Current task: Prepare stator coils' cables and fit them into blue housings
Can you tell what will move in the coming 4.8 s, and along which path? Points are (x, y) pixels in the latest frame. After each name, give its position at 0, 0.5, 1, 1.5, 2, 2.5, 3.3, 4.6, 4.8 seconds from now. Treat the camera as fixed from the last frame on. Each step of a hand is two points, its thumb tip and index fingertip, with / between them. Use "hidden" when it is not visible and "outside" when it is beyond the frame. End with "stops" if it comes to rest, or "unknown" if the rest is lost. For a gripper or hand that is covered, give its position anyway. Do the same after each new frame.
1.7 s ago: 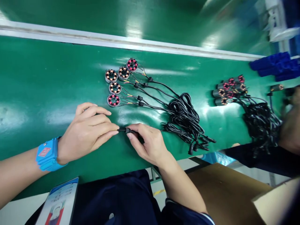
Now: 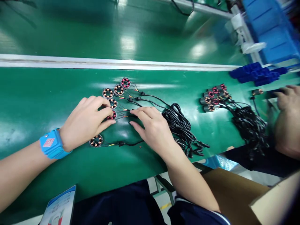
pink stator coil with black cable: (112, 114) (107, 118) (107, 119) (107, 119) (106, 122) stops
copper stator coil with black cable: (113, 103) (113, 103) (113, 103) (113, 103) (116, 107) (112, 109) (111, 111) (108, 111) (108, 111)
copper stator coil with black cable: (108, 93) (108, 93) (108, 93) (108, 93) (108, 93) (108, 93) (108, 93) (107, 100) (107, 100)
left hand: (114, 121)/(110, 117) (109, 124)/(105, 122) (108, 124)/(103, 122) (110, 126)/(104, 123) (120, 110)/(121, 105) (116, 113)/(117, 109) (118, 114)/(117, 110) (112, 107)/(105, 103) (112, 107)/(106, 103)
right hand: (133, 121)/(131, 113) (134, 128)/(132, 123) (132, 125)/(127, 119) (132, 127)/(128, 120) (136, 115)/(133, 111) (135, 117)/(130, 113) (136, 116)/(131, 109) (131, 111)/(127, 107) (130, 111)/(126, 107)

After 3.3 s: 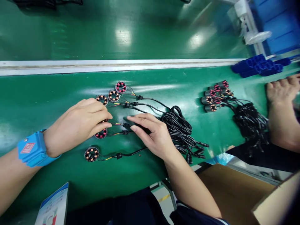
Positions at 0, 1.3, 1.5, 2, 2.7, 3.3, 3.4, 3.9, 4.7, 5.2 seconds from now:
copper stator coil with black cable: (102, 100) (100, 108) stops
left hand: (113, 125)/(112, 119) (106, 117)/(99, 112) (106, 117)/(100, 112) (113, 107)/(110, 99) (118, 95)/(115, 91) (116, 97)/(115, 93) (116, 97)/(116, 93) (116, 97)/(114, 92) stops
right hand: (133, 125)/(128, 117) (127, 118)/(123, 113) (126, 118)/(122, 113) (149, 104)/(145, 96) (142, 98)/(137, 97) (140, 97)/(133, 95) (139, 97)/(132, 95) (138, 103)/(135, 103) (136, 104)/(130, 99) (143, 116)/(139, 96)

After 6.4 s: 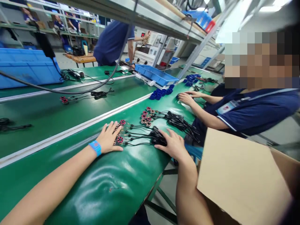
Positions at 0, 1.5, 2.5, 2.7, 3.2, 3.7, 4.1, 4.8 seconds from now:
pair of pink stators with cables: (64, 100) (63, 123) (47, 179) (50, 181) (46, 185) stops
pair of copper and pink stators with cables: hidden outside outside outside outside outside outside (42, 118)
left hand: (124, 151)/(121, 127) (66, 128)/(63, 128) (44, 191)/(47, 193) (42, 195)/(46, 197) (17, 196)/(22, 184) (17, 193)/(25, 182) (19, 193)/(26, 184) (60, 125)/(59, 121)
right hand: (156, 145)/(159, 132) (107, 118)/(104, 115) (115, 139)/(121, 139) (117, 139)/(123, 138) (80, 126)/(80, 116) (64, 112)/(62, 108) (50, 112)/(54, 106) (98, 128)/(101, 123)

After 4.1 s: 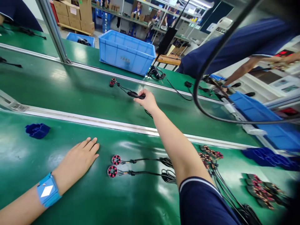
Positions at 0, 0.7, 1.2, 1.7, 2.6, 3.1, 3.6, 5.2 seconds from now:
pair of copper and pink stators with cables: (113, 83) (145, 112) (146, 113) (125, 147) (122, 145) (122, 146) (121, 146) (117, 145)
left hand: (96, 153)/(98, 146) (135, 116)/(134, 111) (137, 118)/(136, 116) (122, 158)/(119, 153) (122, 157)/(118, 154) (121, 158)/(118, 154) (122, 158)/(118, 154) outside
right hand: (135, 100)/(139, 97) (179, 152)/(185, 150) (182, 154)/(184, 151) (174, 157)/(174, 152) (140, 156)/(136, 152) (140, 154)/(135, 150) (138, 154)/(133, 150) unknown

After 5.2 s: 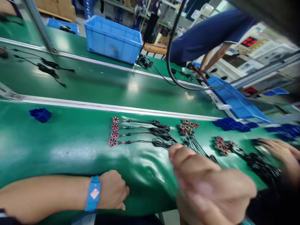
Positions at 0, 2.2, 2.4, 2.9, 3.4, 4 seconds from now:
pair of copper stators with cables: (3, 52) (42, 65) (61, 75) (103, 94) (112, 93) (120, 112)
left hand: (125, 214)/(121, 196) (131, 170)/(133, 164) (136, 180)/(133, 178) (106, 98)/(104, 94) (112, 100)/(108, 98) (123, 118)/(118, 119)
right hand: (184, 196)/(187, 191) (75, 76)/(75, 67) (100, 88)/(100, 80) (143, 106)/(147, 100) (153, 106)/(155, 103) (165, 125)/(162, 120)

